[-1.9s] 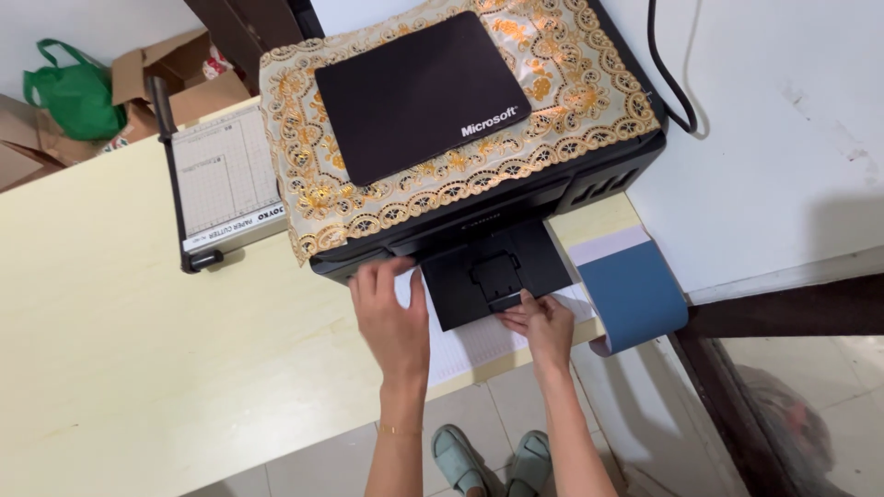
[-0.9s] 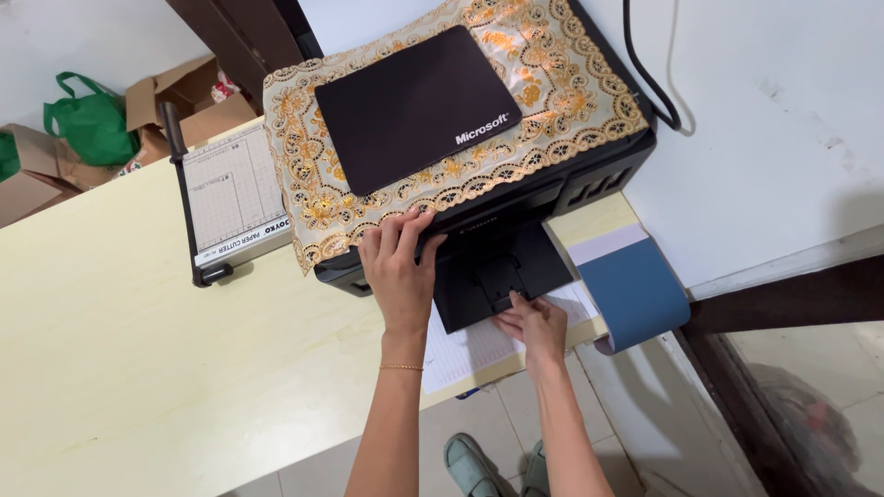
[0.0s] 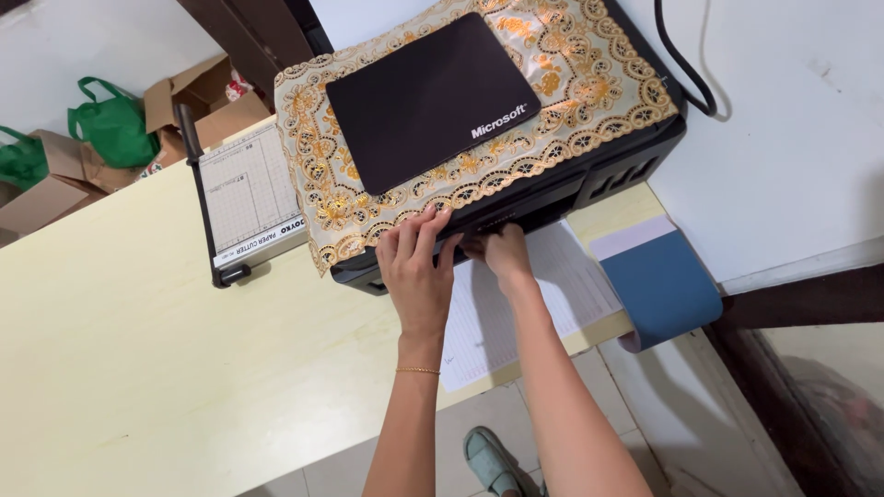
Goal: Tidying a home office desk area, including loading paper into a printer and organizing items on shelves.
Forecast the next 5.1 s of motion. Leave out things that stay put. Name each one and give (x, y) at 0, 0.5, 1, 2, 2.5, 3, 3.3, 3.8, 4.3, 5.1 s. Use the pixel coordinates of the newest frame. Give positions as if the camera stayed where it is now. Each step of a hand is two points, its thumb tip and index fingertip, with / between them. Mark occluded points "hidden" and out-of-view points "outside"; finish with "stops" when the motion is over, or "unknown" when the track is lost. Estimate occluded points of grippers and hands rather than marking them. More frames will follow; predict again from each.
black printer output tray: (508, 225) (495, 238) stops
printed paper sheets: (500, 306) (488, 311) (482, 316) (428, 272) (339, 369) (276, 326) (325, 292) (538, 400) outside outside
left hand: (456, 234)/(444, 213) (401, 325)/(385, 315) (410, 315)/(401, 308) (262, 345)/(303, 322) (350, 286)/(382, 282) (313, 288)/(356, 258) (266, 288)/(312, 266) (459, 403)/(452, 369) outside outside
right hand: (484, 234)/(468, 224) (549, 254)/(557, 230) (552, 272)/(556, 252) (554, 302)/(540, 282) (460, 371)/(437, 368) (468, 338)/(499, 382) (491, 314)/(479, 303) (605, 441)/(621, 378) outside outside

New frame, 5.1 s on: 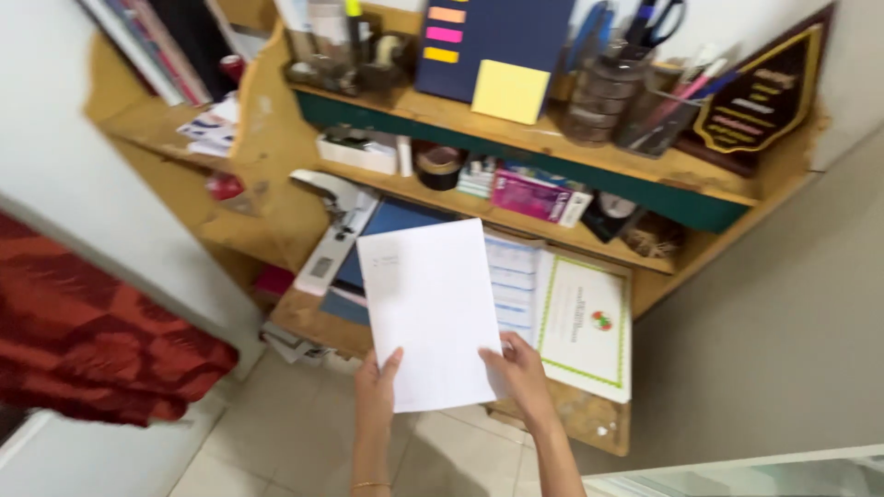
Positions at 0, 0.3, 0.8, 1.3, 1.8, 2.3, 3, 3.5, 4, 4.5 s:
printed paper sheets: (431, 315) (513, 297) (500, 270) (486, 276) hidden hidden hidden hidden hidden hidden
left hand: (398, 352)/(403, 348) (471, 317)/(462, 301) (473, 292)/(466, 274) (437, 318)/(435, 306) outside outside outside outside outside outside
right hand: (484, 352)/(485, 341) (546, 336)/(547, 324) (519, 294)/(532, 283) (515, 319)/(519, 303) (211, 359)/(203, 350) outside outside outside outside outside

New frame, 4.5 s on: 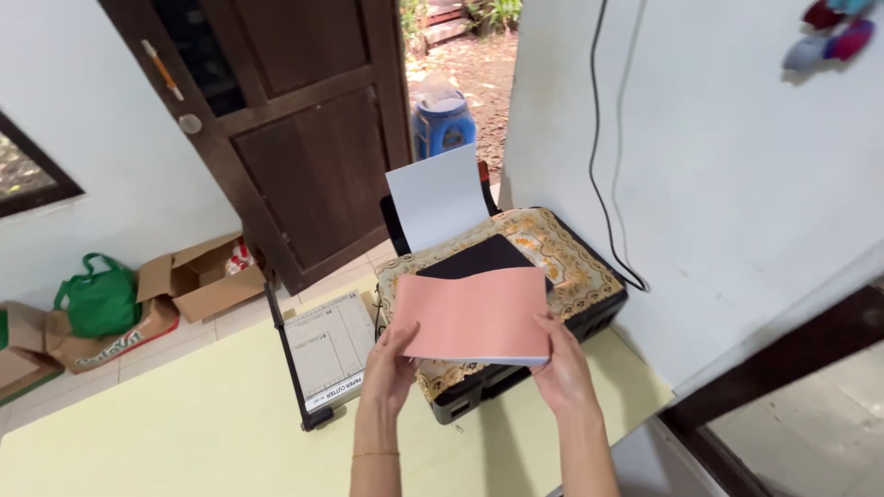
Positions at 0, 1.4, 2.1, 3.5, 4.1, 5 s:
pink and blue receipt book: (472, 316) (451, 288) (460, 292) (510, 323) outside hidden
left hand: (405, 322)/(407, 311) (421, 289)/(423, 295) (405, 282)/(416, 289) (469, 309)/(498, 303) outside unknown
right hand: (541, 317)/(529, 305) (491, 269)/(471, 271) (524, 261)/(490, 266) (579, 356)/(595, 339) outside unknown

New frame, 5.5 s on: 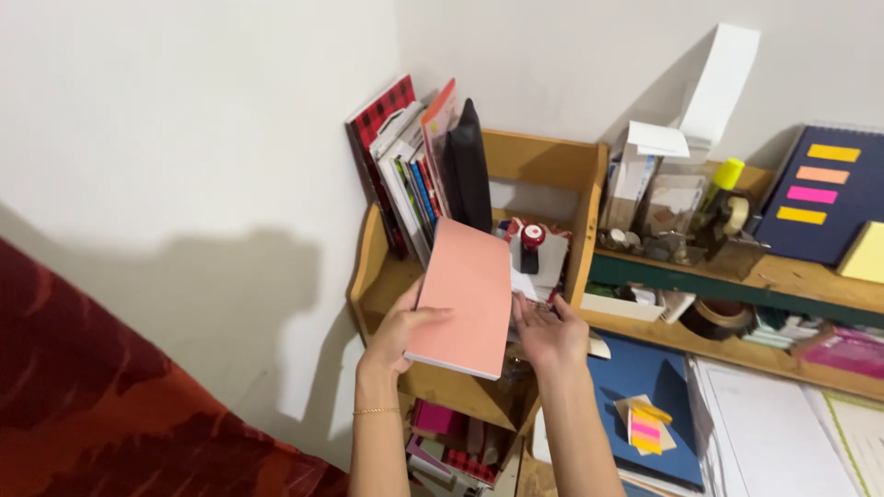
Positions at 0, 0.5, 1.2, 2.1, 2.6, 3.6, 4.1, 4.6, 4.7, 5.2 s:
pink and blue receipt book: (464, 298) (462, 295) (447, 314) (429, 345) (496, 315) (525, 266) stops
red patterned notepad with white slips: (540, 262) (542, 259) (537, 250) (527, 245) (539, 208) (527, 261) stops
red-handled rubber stamp: (532, 246) (536, 233) (519, 230) (511, 230) (517, 191) (484, 254) (409, 272) (421, 275) (419, 276) (426, 271)
left hand: (449, 313)/(444, 270) (445, 312)/(448, 266) (433, 332)/(434, 285) (412, 363)/(410, 320) (481, 326)/(476, 283) (470, 246)/(472, 253) (415, 258)/(393, 270) (391, 274)/(395, 268) (392, 276)/(395, 268) (362, 337)/(370, 326)
right hand: (560, 296)/(541, 294) (553, 277)/(539, 276) (534, 269)/(543, 282) (536, 259)/(532, 259) (553, 218)/(559, 218) (525, 282)/(563, 267) (410, 293)/(426, 254) (413, 284)/(422, 258) (412, 287)/(420, 259) (386, 343)/(385, 309)

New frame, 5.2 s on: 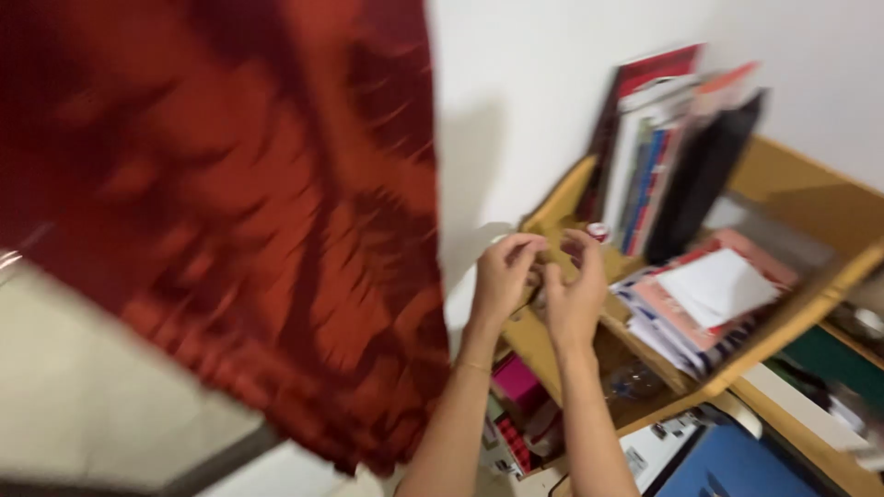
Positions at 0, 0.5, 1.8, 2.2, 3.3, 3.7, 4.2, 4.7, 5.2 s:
left hand: (533, 246)/(542, 242) (381, 483)/(393, 456) outside outside outside outside outside outside outside
right hand: (551, 261)/(568, 234) (437, 462)/(429, 431) outside outside outside outside outside outside outside

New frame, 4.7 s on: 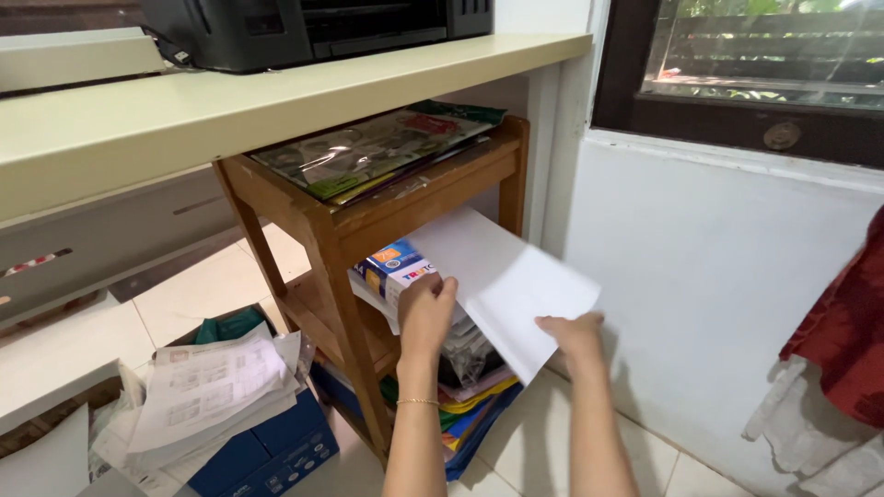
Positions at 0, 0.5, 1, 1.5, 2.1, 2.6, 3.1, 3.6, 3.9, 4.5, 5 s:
blank white paper sheets: (503, 287) (519, 323) (503, 326) (501, 307) (519, 276) (564, 275) (642, 250) (605, 207) (624, 93) outside outside
left hand: (451, 276)/(446, 287) (472, 285)/(491, 283) (501, 281)/(498, 263) (479, 304)/(487, 280) (479, 312)/(470, 294) (508, 311)/(503, 295) (492, 304)/(492, 308) (483, 262)/(499, 250) (526, 117)/(514, 111) outside outside
right hand: (539, 315)/(545, 314) (559, 296)/(520, 296) (528, 286)/(506, 279) (559, 319)/(552, 317) (570, 313)/(565, 304) (579, 303)/(579, 301) (635, 301)/(639, 301) (614, 260)/(617, 256) (628, 163)/(625, 156) (695, 59)/(685, 59) outside

